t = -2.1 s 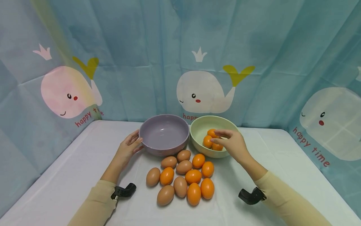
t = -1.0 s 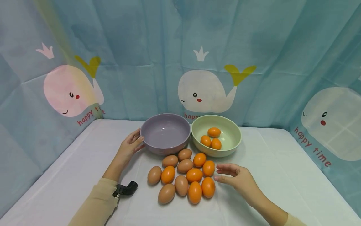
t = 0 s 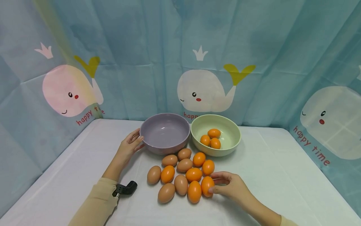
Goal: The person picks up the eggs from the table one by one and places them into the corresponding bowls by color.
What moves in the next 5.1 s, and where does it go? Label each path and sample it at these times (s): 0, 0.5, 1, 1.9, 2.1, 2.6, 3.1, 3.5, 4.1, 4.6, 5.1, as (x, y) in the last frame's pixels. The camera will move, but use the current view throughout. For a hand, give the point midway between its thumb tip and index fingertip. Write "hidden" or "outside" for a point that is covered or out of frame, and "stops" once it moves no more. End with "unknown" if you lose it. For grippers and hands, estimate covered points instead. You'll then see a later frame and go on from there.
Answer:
orange egg: (208, 186) (208, 187) (208, 186) (208, 158) (209, 151) (208, 137) (203, 129) (201, 128) (201, 130) (200, 134) (201, 135)
right hand: (206, 184) (204, 186) (204, 186) (205, 156) (206, 149) (206, 134) (201, 126) (199, 126) (198, 128) (197, 132) (197, 133)

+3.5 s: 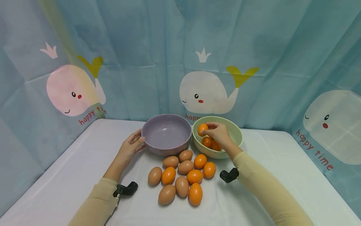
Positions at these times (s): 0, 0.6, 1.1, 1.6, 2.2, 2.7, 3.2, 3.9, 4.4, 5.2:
orange egg: (203, 130) (203, 132) (202, 135) (203, 136) (209, 136) stops
right hand: (200, 128) (199, 130) (198, 133) (199, 134) (201, 133) (208, 148) (210, 162) (210, 169) (208, 171) (207, 171)

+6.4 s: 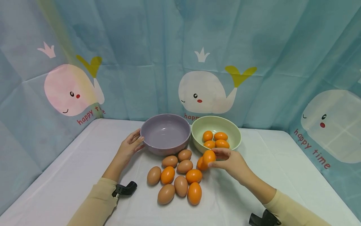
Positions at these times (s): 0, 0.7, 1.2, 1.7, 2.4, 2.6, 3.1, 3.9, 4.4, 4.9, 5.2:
orange egg: (209, 159) (207, 138) (201, 134) (200, 135) (200, 137) (200, 138) (201, 139) stops
right hand: (206, 157) (205, 138) (198, 132) (196, 134) (197, 137) (197, 138) (198, 138) (206, 145) (208, 157) (209, 165) (208, 167)

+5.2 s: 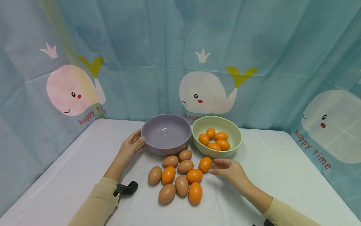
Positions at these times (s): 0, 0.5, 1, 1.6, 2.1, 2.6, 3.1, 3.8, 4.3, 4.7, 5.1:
orange egg: (205, 164) (201, 163) (199, 162) (199, 163) (205, 156) (216, 140) (214, 136) (213, 137) (210, 139) (210, 140) (214, 139)
right hand: (208, 167) (202, 166) (197, 163) (198, 163) (203, 156) (213, 139) (212, 135) (210, 136) (208, 139) (208, 141) (207, 135)

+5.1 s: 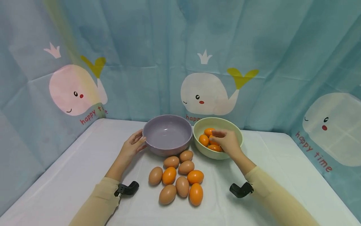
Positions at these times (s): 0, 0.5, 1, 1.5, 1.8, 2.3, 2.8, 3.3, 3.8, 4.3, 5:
orange egg: (196, 177) (196, 177) (196, 177) (196, 177) (196, 177) (195, 177) (196, 175) (198, 173) (202, 164) (209, 151) (211, 139)
right hand: (208, 136) (200, 150) (195, 163) (194, 170) (194, 172) (193, 175) (195, 173) (196, 170) (202, 161) (208, 148) (209, 137)

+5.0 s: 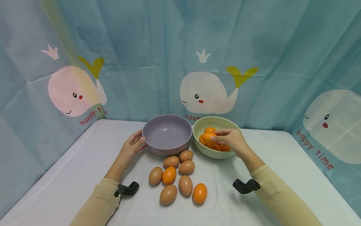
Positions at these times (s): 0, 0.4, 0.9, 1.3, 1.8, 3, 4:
right hand: (209, 136) (210, 137) (207, 140) (207, 141) (208, 141) (202, 172) (197, 189)

